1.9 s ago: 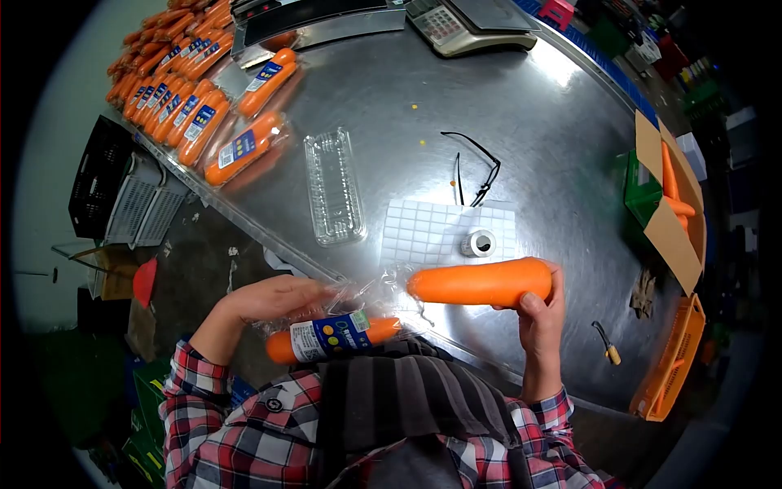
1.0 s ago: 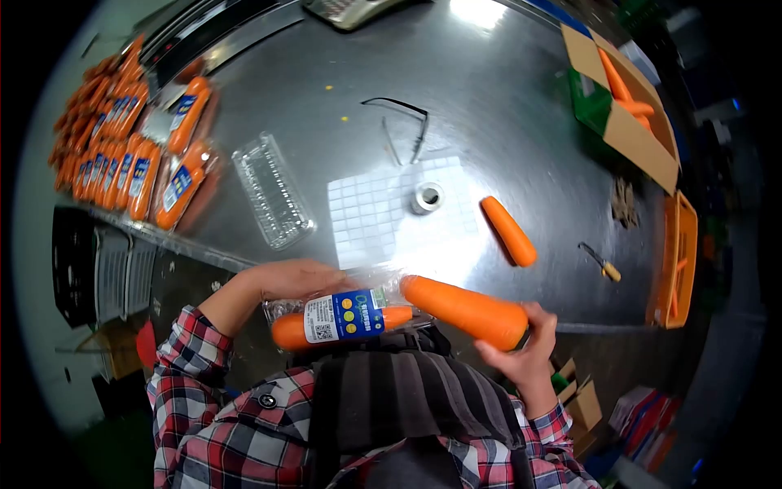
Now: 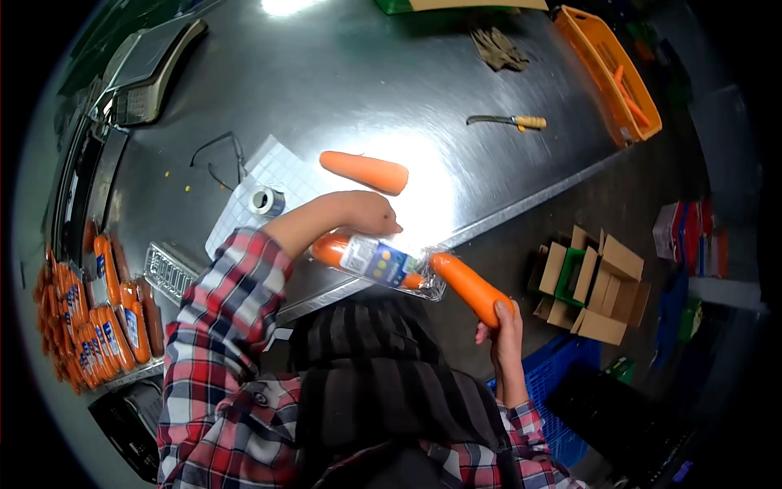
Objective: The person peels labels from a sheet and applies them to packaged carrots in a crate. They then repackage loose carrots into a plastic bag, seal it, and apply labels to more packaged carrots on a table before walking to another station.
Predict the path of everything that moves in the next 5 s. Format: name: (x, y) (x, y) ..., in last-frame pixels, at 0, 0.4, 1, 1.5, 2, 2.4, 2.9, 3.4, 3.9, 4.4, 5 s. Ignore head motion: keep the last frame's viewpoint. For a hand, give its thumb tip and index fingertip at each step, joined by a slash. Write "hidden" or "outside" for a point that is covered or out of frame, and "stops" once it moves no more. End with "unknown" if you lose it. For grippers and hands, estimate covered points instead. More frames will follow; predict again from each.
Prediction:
clear labeled bag of carrots: (376, 260) (375, 244) (375, 245) (366, 247) (359, 256) (347, 274) (343, 278) (339, 278) (334, 283) (361, 278) (334, 246)
large thick carrot: (473, 289) (482, 280) (484, 279) (456, 285) (434, 282) (411, 281) (390, 286) (386, 286) (362, 285) (374, 264) (353, 203)
left hand: (400, 232)/(388, 233) (457, 278)/(436, 260) (441, 272)/(435, 277) (433, 290)/(428, 292) (423, 300)/(419, 299) (412, 319)/(411, 317) (402, 324)/(397, 325) (397, 326)/(391, 324) (400, 340)/(396, 335) (373, 268)/(367, 236) (344, 201)/(342, 204)
right hand: (501, 301)/(493, 303) (511, 293)/(505, 296) (498, 310)/(521, 277) (471, 309)/(486, 280) (449, 310)/(464, 278) (434, 317)/(446, 276) (424, 323)/(421, 291) (416, 322)/(420, 296) (405, 319)/(388, 281) (399, 273)/(400, 269) (421, 157)/(407, 158)

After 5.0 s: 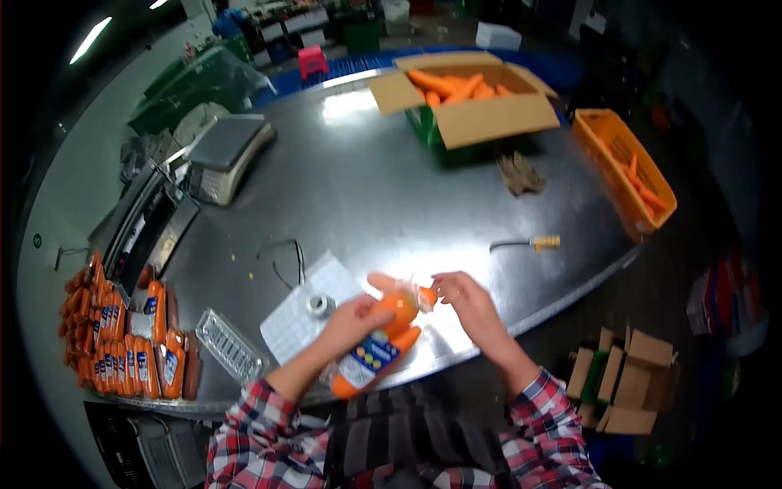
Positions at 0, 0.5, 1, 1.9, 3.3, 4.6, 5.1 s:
clear labeled bag of carrots: (376, 345) (336, 384) (239, 468) outside outside (109, 449) (120, 437)
large thick carrot: (393, 315) (321, 367) (209, 459) outside outside (102, 451) (113, 439)
left hand: (387, 314)/(386, 315) (322, 367)/(321, 359) (214, 453)/(226, 449) outside/(174, 488) outside (104, 452)/(108, 450) (113, 436)/(120, 443)
right hand: (441, 288)/(434, 287) (313, 337)/(325, 331) (191, 438)/(190, 431) (146, 484)/(145, 481) (122, 480)/(129, 484) (101, 442)/(107, 445) (103, 433)/(108, 436)

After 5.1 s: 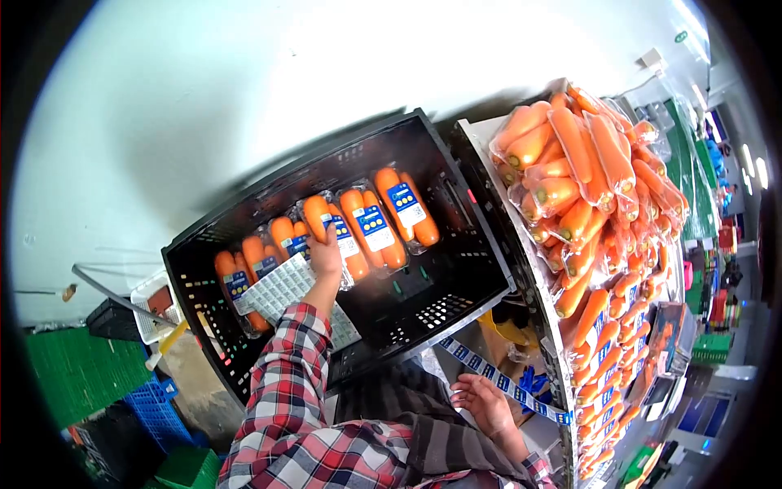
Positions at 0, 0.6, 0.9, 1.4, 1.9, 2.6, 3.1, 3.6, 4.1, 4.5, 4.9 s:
sheet of small green stickers: (288, 293) (301, 307) (296, 301) (254, 309) (287, 377) (308, 324) (310, 355) (338, 353) (357, 354) (356, 352) (408, 351)
left hand: (333, 225)/(312, 233) (262, 291)/(232, 281) (255, 294)/(249, 295) (193, 347)/(199, 327) (224, 380)/(234, 368) (288, 397)/(261, 357) (272, 367)/(281, 369) (294, 343)/(303, 353) (297, 362)/(305, 372) (322, 366)/(328, 370) (440, 403)/(444, 399)
right hand: (477, 380)/(462, 378) (462, 359)/(450, 356) (421, 355)/(413, 350) (345, 290)/(350, 268) (312, 336)/(303, 335) (349, 307)/(340, 300) (332, 370)/(330, 357) (333, 350)/(336, 344) (395, 185)/(404, 184) (388, 248)/(383, 244) (462, 427)/(468, 416)

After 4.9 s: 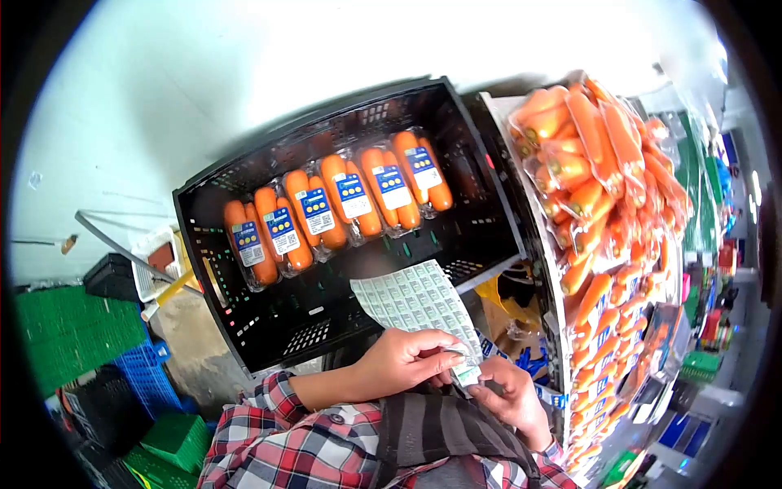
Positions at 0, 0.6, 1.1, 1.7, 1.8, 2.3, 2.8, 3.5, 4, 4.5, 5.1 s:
sheet of small green stickers: (418, 311) (553, 468) (574, 451) (574, 439) (572, 441) (576, 433) (588, 413) (590, 403) (648, 366) (646, 325) (656, 338)
left hand: (454, 361)/(458, 357) (557, 456)/(552, 459) (575, 451)/(565, 453) (588, 415)/(579, 421) (586, 415)/(577, 421) (587, 409)/(578, 416) (595, 389)/(585, 397) (599, 367)/(590, 375) (695, 339)/(670, 368) (623, 339)/(629, 323) (626, 333)/(641, 331)
right hand: (471, 393)/(478, 380) (550, 482)/(551, 479) (572, 464)/(578, 455) (603, 426)/(598, 426) (606, 415)/(601, 416) (620, 395)/(616, 398) (610, 381)/(612, 381) (621, 355)/(614, 359) (649, 410)/(637, 387) (635, 370)/(641, 356) (653, 369)/(664, 367)

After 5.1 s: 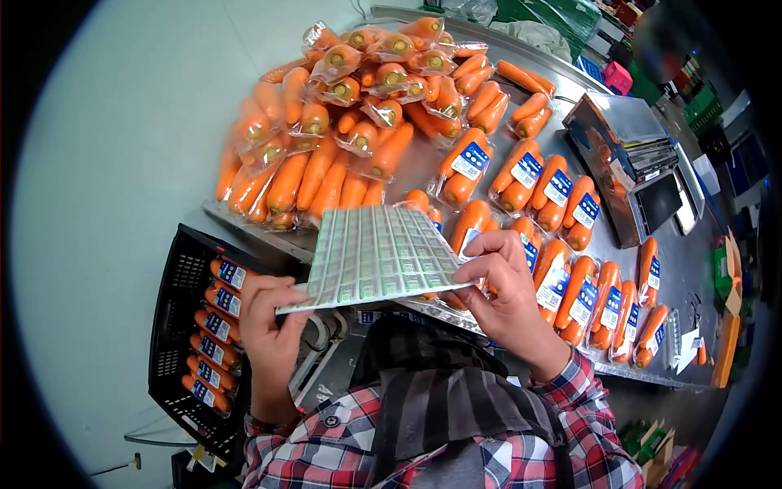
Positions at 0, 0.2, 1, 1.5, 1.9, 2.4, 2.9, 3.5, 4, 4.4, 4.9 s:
sheet of small green stickers: (379, 257) (342, 308) (368, 293) (361, 290) (357, 282) (374, 272) (373, 263) (433, 226) (482, 222) (489, 240) (502, 227)
left hand: (299, 306)/(296, 295) (257, 303)/(248, 304) (359, 231)/(352, 231) (346, 233)/(339, 233) (341, 226)/(337, 226) (368, 212)/(360, 215) (335, 204)/(330, 207) (405, 165)/(396, 165) (483, 168)/(475, 166) (493, 179)/(485, 179) (495, 176)/(489, 175)
right hand: (457, 282)/(465, 269) (433, 314)/(435, 305) (434, 296)/(440, 288) (471, 219)/(489, 219) (428, 210)/(438, 200) (416, 244)/(421, 241) (475, 138)/(480, 146) (533, 148)/(543, 147) (518, 192)/(513, 187) (557, 182)/(555, 188) (589, 177)/(596, 183)

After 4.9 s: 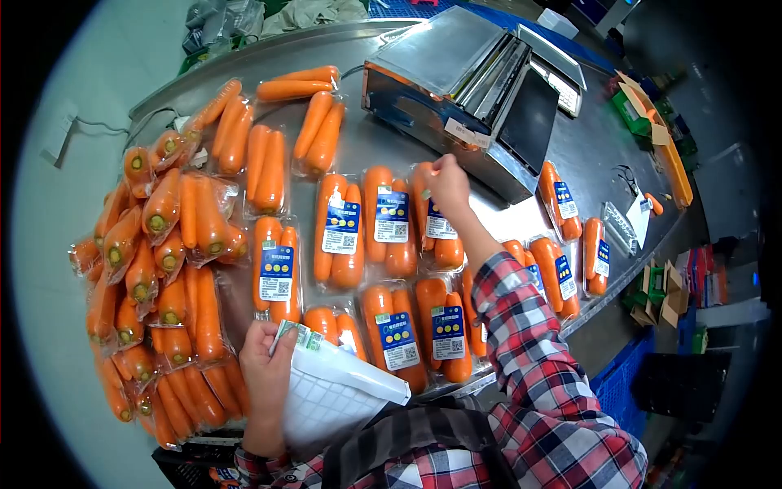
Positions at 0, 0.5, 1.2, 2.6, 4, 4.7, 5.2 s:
sheet of small green stickers: (335, 389) (355, 386) (459, 418) (526, 400) (475, 428) (530, 363) (602, 332)
left hand: (292, 331)/(285, 335) (311, 326)/(313, 329) (457, 356)/(450, 367) (552, 325)/(541, 328) (450, 459)/(428, 447) (529, 349)/(520, 331) (605, 357)/(596, 338)
right hand: (423, 171)/(438, 169) (439, 195)/(443, 184) (521, 355)/(521, 354) (558, 335)/(560, 327) (497, 408)/(487, 393) (582, 253)/(581, 255) (556, 182)/(558, 181)

